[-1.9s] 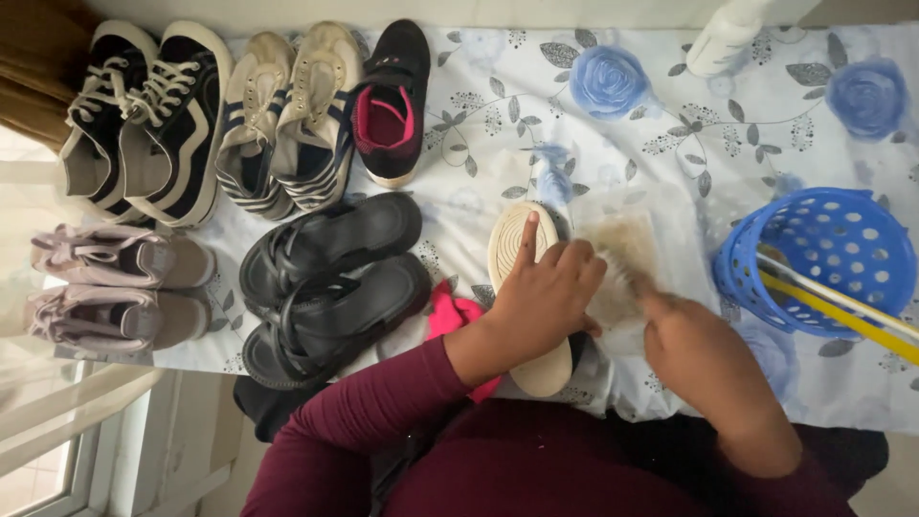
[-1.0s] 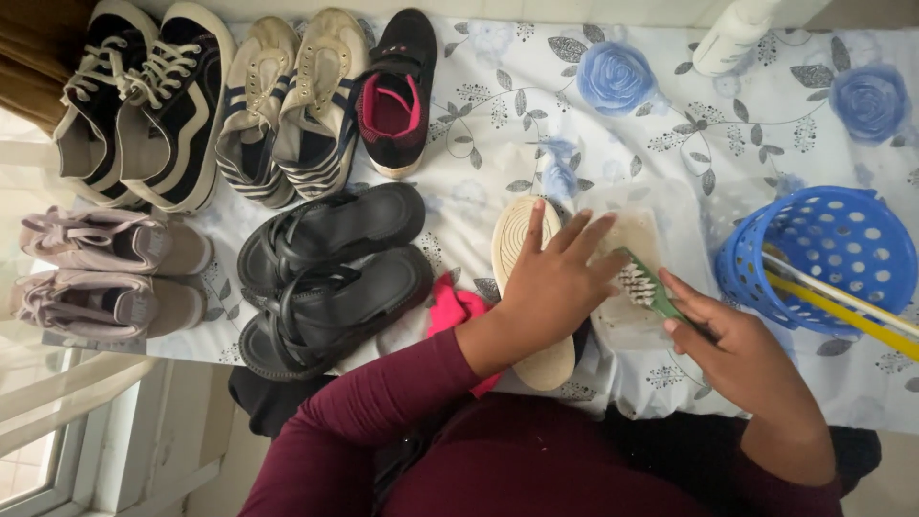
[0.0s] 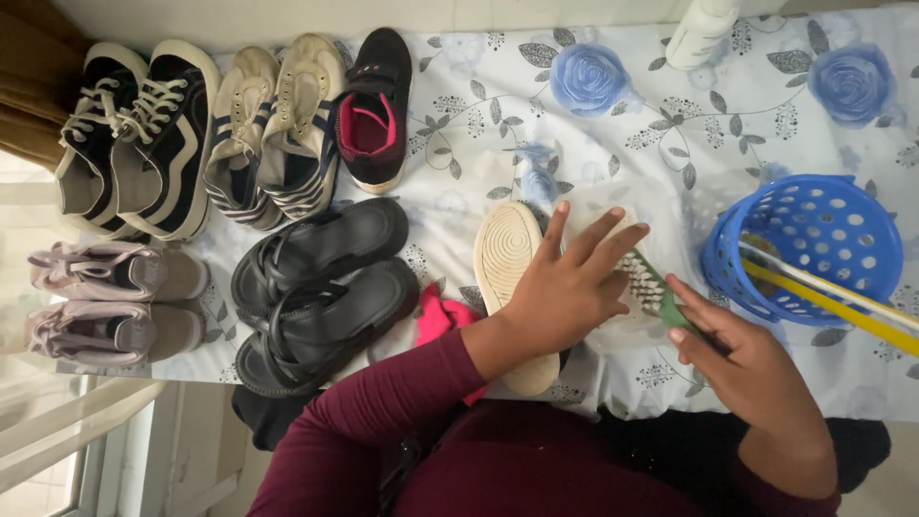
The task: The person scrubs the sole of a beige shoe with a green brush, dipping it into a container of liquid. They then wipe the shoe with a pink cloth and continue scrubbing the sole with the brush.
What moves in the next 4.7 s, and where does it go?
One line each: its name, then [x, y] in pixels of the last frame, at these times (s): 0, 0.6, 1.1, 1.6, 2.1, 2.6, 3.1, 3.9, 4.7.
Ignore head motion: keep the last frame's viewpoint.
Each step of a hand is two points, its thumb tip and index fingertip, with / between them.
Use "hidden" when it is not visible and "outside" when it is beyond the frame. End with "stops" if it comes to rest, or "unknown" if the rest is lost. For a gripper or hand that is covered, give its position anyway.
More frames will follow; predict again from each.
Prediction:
green scrub brush: [661, 297] [666, 290] [660, 290] [673, 287] [666, 285] [639, 258] [620, 262] [553, 300] [561, 287]
left hand: [621, 305]/[607, 289] [601, 275]/[590, 293] [632, 293]/[611, 280] [619, 274]/[612, 282] [568, 274]/[557, 292] [554, 249]/[571, 249] [519, 337]/[506, 253] [545, 385]/[505, 280] [546, 383]/[506, 283]
right hand: [677, 335]/[670, 277] [680, 331]/[682, 272] [676, 336]/[675, 274] [685, 335]/[690, 272] [680, 330]/[683, 272] [672, 300]/[647, 260] [674, 311]/[637, 259] [586, 316]/[570, 300] [602, 308]/[577, 291]

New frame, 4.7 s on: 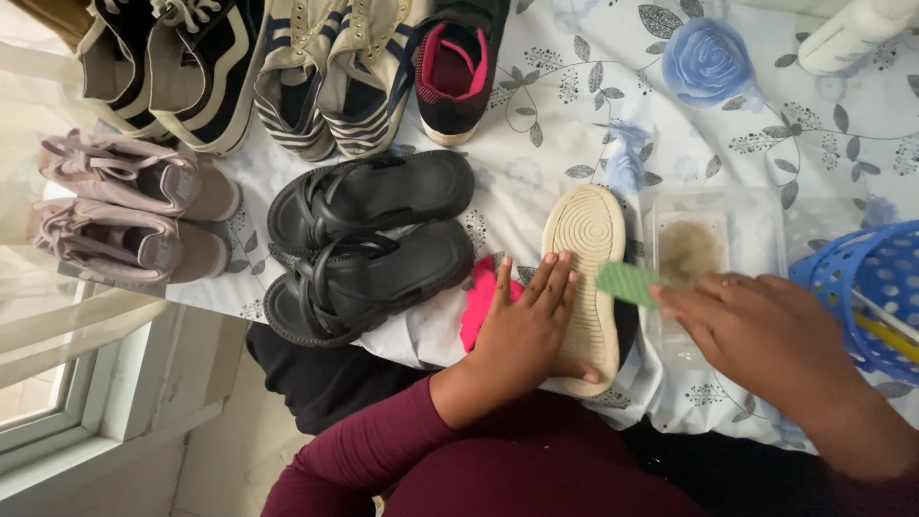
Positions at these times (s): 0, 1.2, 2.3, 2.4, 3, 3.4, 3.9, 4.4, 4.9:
green scrub brush: [639, 287] [642, 302] [638, 302] [628, 352] [631, 339] [629, 349] [593, 365] [594, 376] [608, 383]
left hand: [598, 383]/[575, 270] [599, 381]/[575, 270] [599, 380]/[576, 271] [599, 379]/[576, 271] [574, 387]/[579, 274] [574, 387]/[577, 273] [570, 389]/[576, 272] [567, 389]/[575, 273] [576, 342]/[578, 273]
right hand: [683, 318]/[656, 295] [677, 332]/[659, 306] [666, 346]/[647, 317] [657, 384]/[645, 356] [663, 371]/[651, 339] [662, 387]/[651, 350] [689, 398]/[604, 374] [707, 417]/[610, 391] [723, 408]/[625, 395]

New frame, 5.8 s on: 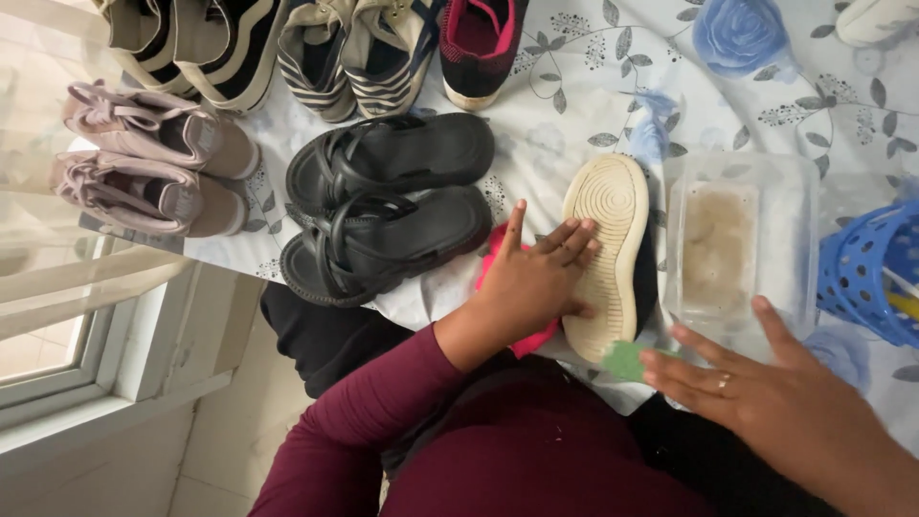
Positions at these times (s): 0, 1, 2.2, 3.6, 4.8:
green scrub brush: [630, 362] [594, 340] [597, 301] [610, 251] [617, 255]
left hand: [590, 314]/[596, 240] [590, 311]/[595, 239] [575, 345]/[593, 225] [571, 327]/[596, 208] [574, 331]/[578, 209]
right hand: [748, 400]/[649, 377] [685, 367]/[610, 343] [717, 353]/[612, 317] [677, 307]/[620, 256] [756, 278]/[636, 246]

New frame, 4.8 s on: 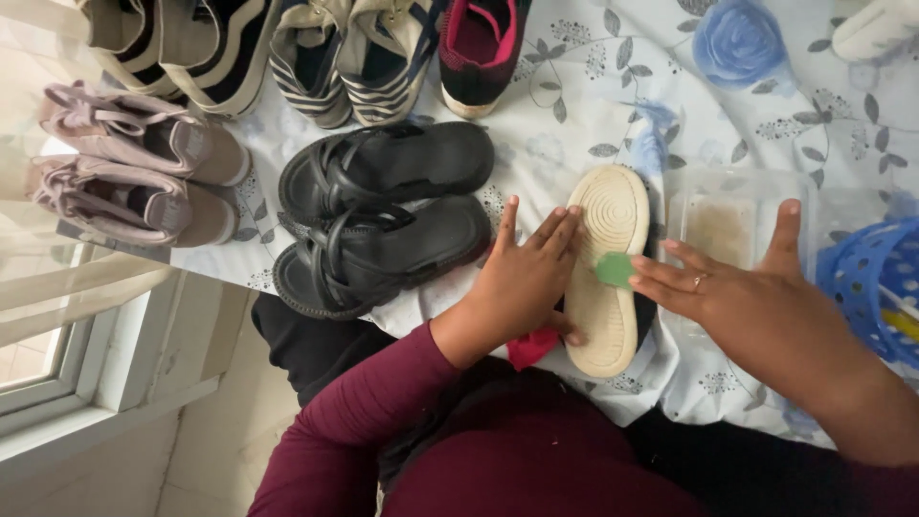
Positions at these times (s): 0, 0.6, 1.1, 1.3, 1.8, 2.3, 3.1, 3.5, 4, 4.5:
green scrub brush: [620, 270] [603, 260] [604, 250] [618, 264] [618, 269] [620, 273] [579, 284] [574, 286] [572, 288] [585, 294]
right hand: [759, 296]/[642, 263] [717, 290]/[619, 260] [707, 288]/[624, 253] [731, 303]/[633, 262] [714, 304]/[634, 270] [714, 282]/[687, 229] [697, 307]/[592, 279] [658, 317]/[591, 277] [670, 315]/[585, 291] [736, 317]/[595, 290]

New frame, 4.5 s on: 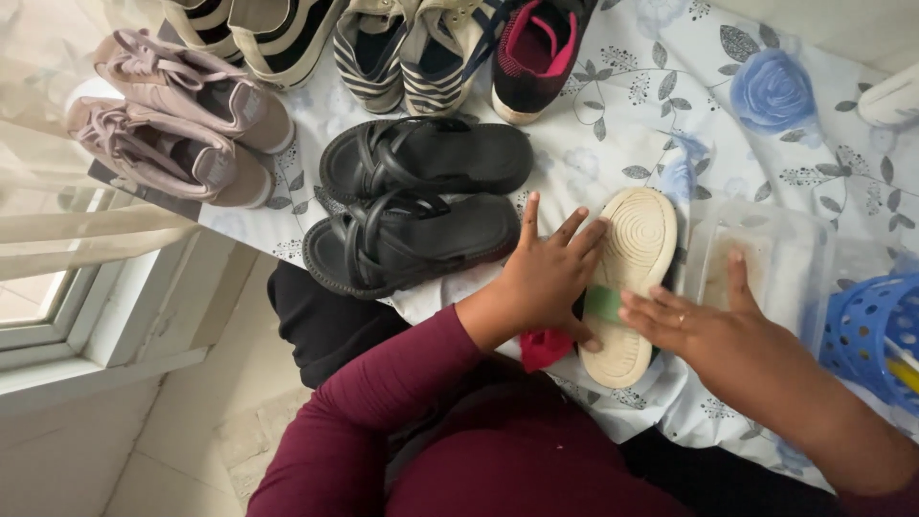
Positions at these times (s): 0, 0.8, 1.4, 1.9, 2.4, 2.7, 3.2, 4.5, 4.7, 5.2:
green scrub brush: [609, 304] [611, 315] [601, 323] [604, 298] [605, 267] [612, 255] [616, 271] [629, 256] [630, 290] [643, 316]
left hand: [595, 353]/[601, 236] [597, 352]/[593, 237] [599, 354]/[563, 234] [599, 352]/[568, 237] [596, 354]/[575, 240] [598, 355]/[575, 242] [596, 355]/[576, 244] [598, 351]/[598, 238] [598, 351]/[600, 239] [598, 353]/[623, 248]
right hand: [752, 343]/[623, 300] [734, 354]/[626, 311] [712, 356]/[614, 318] [661, 331]/[622, 299] [672, 302]/[617, 270] [666, 299]/[629, 250] [701, 310]/[634, 263] [712, 318]/[640, 264] [738, 344]/[642, 290] [740, 375]/[660, 320]

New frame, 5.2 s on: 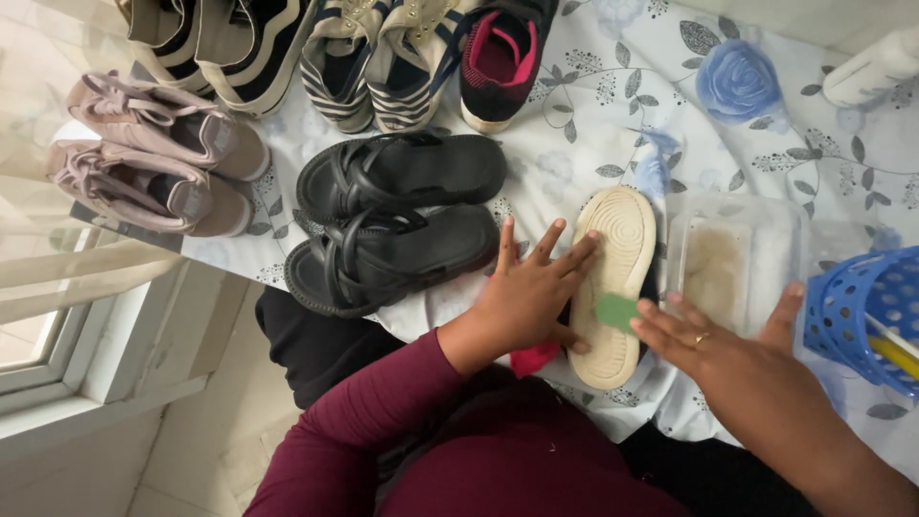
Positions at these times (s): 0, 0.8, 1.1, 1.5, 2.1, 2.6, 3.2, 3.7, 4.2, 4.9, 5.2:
green scrub brush: [623, 313] [648, 285] [684, 279] [714, 309] [731, 319] stops
pink cloth: [533, 356] [533, 356] [533, 356] [532, 311] [570, 345] [661, 306] [609, 252] [615, 252] [608, 263] [604, 346] [611, 367]
left hand: [584, 352]/[599, 247] [582, 350]/[596, 249] [581, 350]/[592, 250] [531, 330]/[547, 303] [559, 315]/[557, 322] [571, 331]/[570, 292] [585, 342]/[598, 240] [586, 406]/[599, 254] [585, 400]/[599, 260] [609, 388]/[606, 333] [603, 376]/[613, 358]
right hand: [724, 364]/[639, 316] [722, 347]/[661, 294] [797, 371]/[705, 287] [760, 349]/[730, 311] [566, 368]/[571, 302] [674, 312]/[696, 288] [621, 339]/[621, 248] [636, 400]/[611, 259] [634, 395]/[605, 264] [634, 371]/[610, 323] [638, 392]/[612, 348]

